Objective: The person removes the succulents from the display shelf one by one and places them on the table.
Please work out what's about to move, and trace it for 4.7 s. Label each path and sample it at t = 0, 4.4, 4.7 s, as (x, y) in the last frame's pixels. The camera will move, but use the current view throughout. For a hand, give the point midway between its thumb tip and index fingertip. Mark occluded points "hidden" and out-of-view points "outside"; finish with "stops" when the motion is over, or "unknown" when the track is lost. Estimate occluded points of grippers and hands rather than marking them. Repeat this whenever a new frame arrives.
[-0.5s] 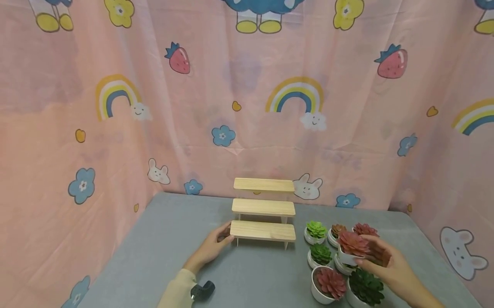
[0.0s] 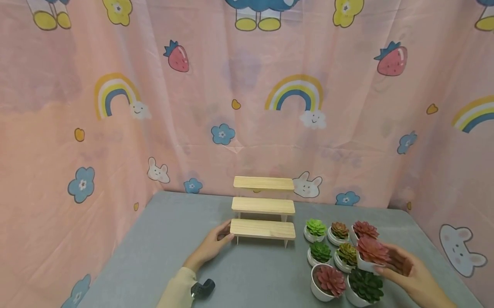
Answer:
reddish-pink succulent in white pot: (372, 255) hidden (397, 294)

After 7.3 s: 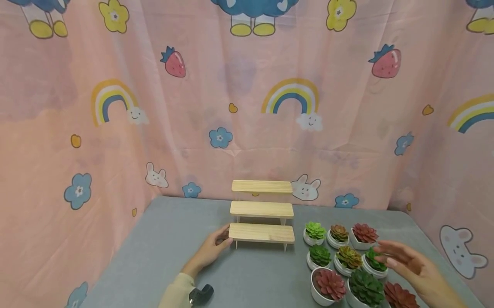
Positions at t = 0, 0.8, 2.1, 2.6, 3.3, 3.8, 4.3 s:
left hand: (240, 229) (240, 228) (240, 229) (240, 229) (240, 228) (227, 214) unknown
right hand: (385, 246) (361, 234) (317, 209) (305, 209) (300, 211) (298, 212) unknown

